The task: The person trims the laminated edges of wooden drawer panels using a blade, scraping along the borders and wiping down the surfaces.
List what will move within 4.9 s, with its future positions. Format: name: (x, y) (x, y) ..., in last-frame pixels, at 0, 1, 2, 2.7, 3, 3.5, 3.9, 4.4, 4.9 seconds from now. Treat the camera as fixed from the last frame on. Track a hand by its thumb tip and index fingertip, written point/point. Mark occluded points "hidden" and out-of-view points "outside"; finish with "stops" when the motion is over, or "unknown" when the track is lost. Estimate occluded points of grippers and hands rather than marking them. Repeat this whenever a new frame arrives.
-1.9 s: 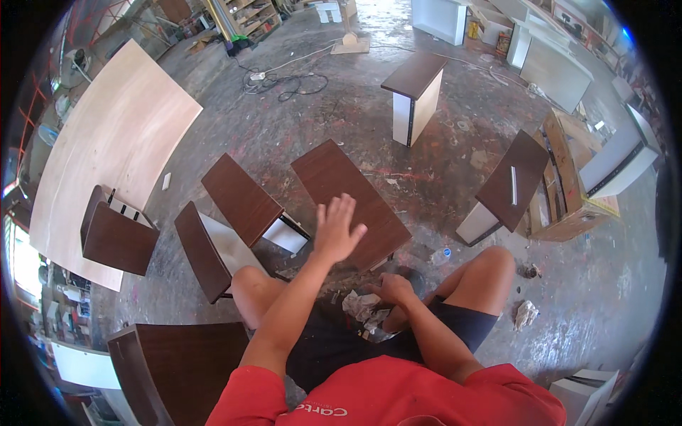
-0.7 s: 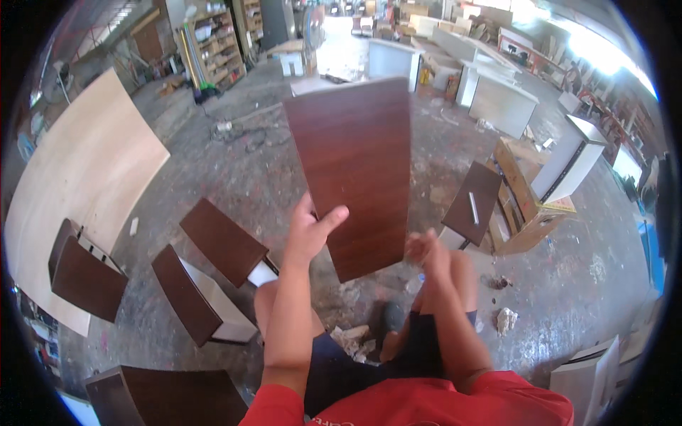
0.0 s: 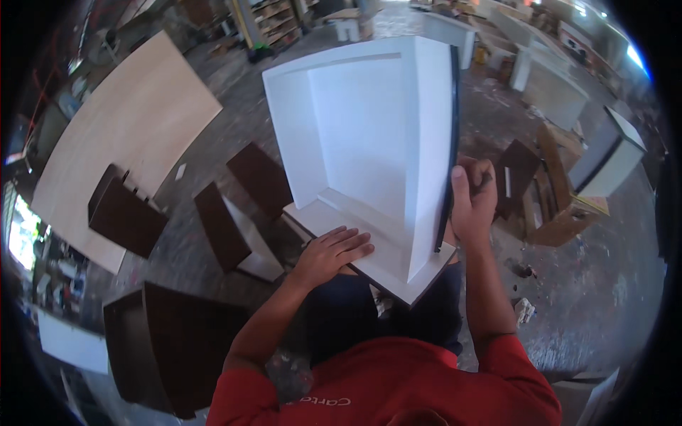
white drawer with dark brown front: (368, 165) (280, 196) (317, 215) (301, 223) (295, 226) (306, 211) (306, 212) (306, 220) (308, 223)
small metal blade: (480, 185) (397, 194) hidden hidden hidden hidden hidden hidden (352, 266)
left hand: (353, 260)/(370, 245) (269, 198)/(258, 48) (291, 308)/(324, 235) (298, 316)/(293, 278) (296, 313)/(291, 282) (312, 280)/(304, 261) (304, 272)/(299, 264) (284, 292)/(304, 260) (281, 297)/(317, 251)
right hand: (457, 168)/(472, 181) (369, 186)/(385, 192) (378, 193)/(376, 206) (346, 222)/(344, 216) (344, 219)/(344, 216) (345, 220)/(343, 216) (345, 220)/(343, 217) (346, 226)/(344, 222) (362, 265)/(359, 263)

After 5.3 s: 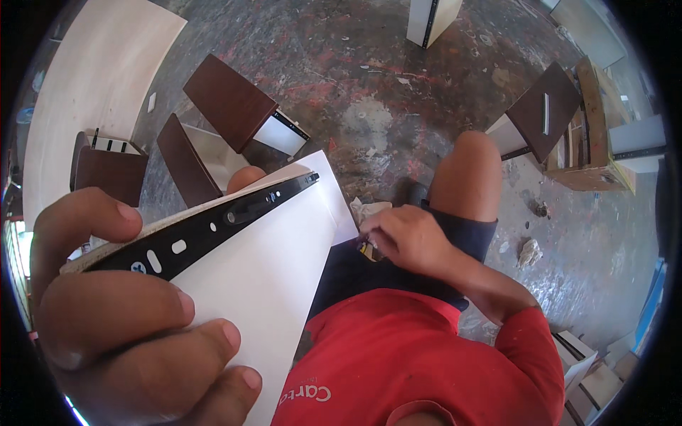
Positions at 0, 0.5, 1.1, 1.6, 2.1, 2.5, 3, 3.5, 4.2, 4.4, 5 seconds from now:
white drawer with dark brown front: (240, 261) (248, 262) (250, 263) (251, 263) (249, 262) (249, 264) (245, 276) (207, 275) (199, 239) (175, 253) (152, 257)
small metal blade: (362, 237) (354, 215) (361, 233) (335, 154) (337, 156) (363, 236) (385, 180) (346, 234) (340, 254) (335, 238) (244, 97)
left hand: (223, 352)/(247, 379) (226, 356)/(256, 386) (229, 367)/(253, 397) (251, 380)/(238, 390) (221, 378)/(202, 378) (230, 372)/(238, 397) (250, 410)/(263, 401) outside (70, 170)/(76, 79) (68, 73)/(75, 79) (61, 92)/(85, 105)
right hand: (374, 239)/(371, 232) (364, 216)/(359, 210) (371, 232)/(368, 228) (344, 156)/(340, 152) (348, 162)/(345, 157) (373, 232)/(368, 228) (377, 190)/(379, 177) (339, 250)/(345, 231) (329, 271)/(337, 250) (327, 246)/(335, 225) (247, 95)/(246, 91)

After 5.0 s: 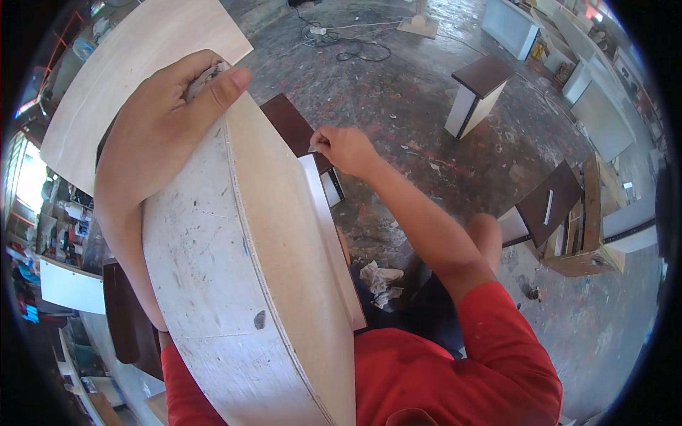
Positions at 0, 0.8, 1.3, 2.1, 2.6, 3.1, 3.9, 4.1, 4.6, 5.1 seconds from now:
white drawer with dark brown front: (256, 245) (251, 247) (249, 247) (257, 259) (245, 264) (235, 267) (223, 270) (224, 271) (230, 267) (254, 254)
small metal blade: (317, 147) (316, 152) (321, 181) (335, 228) (341, 265) (352, 283) (382, 301) (379, 278) (367, 200) (355, 133)
left hand: (246, 67)/(227, 89) (237, 74)/(221, 95) (235, 75)/(226, 92) (219, 96)/(221, 104) (261, 163)/(257, 161) (304, 195)/(297, 191) (318, 208)/(307, 199) (321, 209)/(308, 199) (313, 191)/(307, 182) (257, 65)/(258, 71)
right hand: (320, 146)/(320, 142) (317, 151)/(317, 148) (326, 179)/(324, 176) (342, 228)/(340, 223) (347, 263)/(345, 262) (359, 284)/(356, 283) (389, 311)/(384, 304) (382, 323)/(375, 318) (357, 264)/(353, 257) (360, 135)/(360, 130)

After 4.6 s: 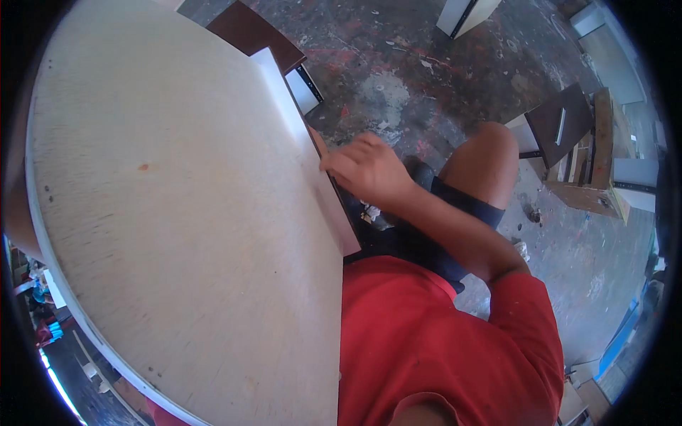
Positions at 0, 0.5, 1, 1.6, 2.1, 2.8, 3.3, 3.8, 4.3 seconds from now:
white drawer with dark brown front: (192, 202) (183, 188) (230, 192) (273, 214) (283, 186) (271, 186) (255, 190) (257, 191) (264, 183)
small metal blade: (342, 94) (321, 19) (361, 60) (354, 82) (369, 121) (369, 78) (350, 79) (352, 90) (384, 153)
left hand: (274, 93)/(268, 84) outside (172, 420)/(134, 254) outside outside (272, 375)/(280, 412) (301, 417)/(317, 410) (289, 399)/(319, 423) (296, 424)/(320, 415)
right hand: (336, 174)/(329, 166) (328, 22)/(328, 16) (369, 67)/(371, 57) (358, 84)/(353, 78) (373, 124)/(368, 115) (378, 82)/(373, 74) (358, 76)/(356, 77) (363, 84)/(359, 82) (399, 152)/(393, 148)

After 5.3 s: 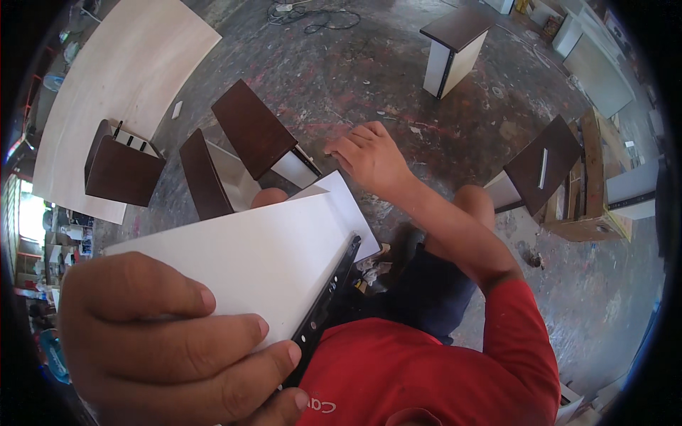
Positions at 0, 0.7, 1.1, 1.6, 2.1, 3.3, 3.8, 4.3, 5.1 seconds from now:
white drawer with dark brown front: (250, 275) (248, 267) (250, 261) (251, 260) (256, 254) (264, 268) (242, 309) (225, 313) (174, 256)
small metal blade: (331, 154) (341, 172) (343, 172) (344, 172) hidden (347, 174) (353, 212) (358, 251) (315, 180)
left hand: (270, 416)/(266, 398) (263, 381)/(281, 400) (271, 386)/(289, 402) (262, 367)/(290, 399) (261, 364)/(297, 393) outside/(288, 403) outside/(310, 425) (241, 390)/(189, 373) (262, 425)/(218, 397)
right hand: (341, 159)/(333, 151) (348, 171)/(344, 168) (349, 172)/(344, 167) (351, 171)/(343, 167) (376, 211)/(367, 203) (358, 179)/(353, 173) (343, 227)/(349, 215) (347, 266)/(355, 249) (333, 216)/(341, 213)

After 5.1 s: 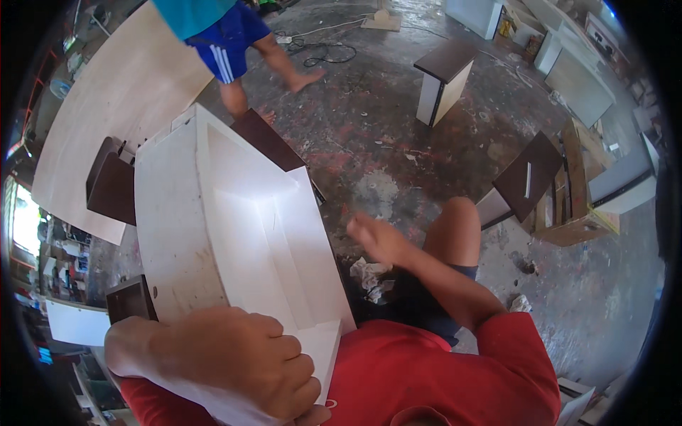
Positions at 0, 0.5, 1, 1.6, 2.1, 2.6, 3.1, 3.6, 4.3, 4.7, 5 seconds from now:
white drawer with dark brown front: (234, 245) (220, 233) (219, 231) (228, 227) (241, 223) (256, 225) (265, 238) (275, 253) (281, 258) (271, 255) (254, 257)
small metal blade: (331, 201) (308, 163) (310, 168) (317, 168) hidden hidden hidden hidden hidden hidden hidden
left hand: (314, 404)/(269, 381) (319, 402)/(276, 384) (314, 404)/(274, 385) (318, 400)/(273, 382) (322, 386)/(289, 375) (354, 403)/(299, 377) (351, 395)/(284, 375) (344, 383)/(270, 369) (326, 381)/(255, 356) (319, 391)/(263, 370) (288, 382)/(270, 377)
right hand: (349, 231)/(354, 230) (313, 162)/(309, 158) (313, 165)/(311, 163) (321, 167)/(321, 165) (333, 190)/(332, 187) (347, 235)/(344, 232) (354, 278)/(350, 273) (366, 305)/(360, 301) (376, 324)/(371, 320) (361, 306)/(356, 303) (344, 257)/(340, 253)

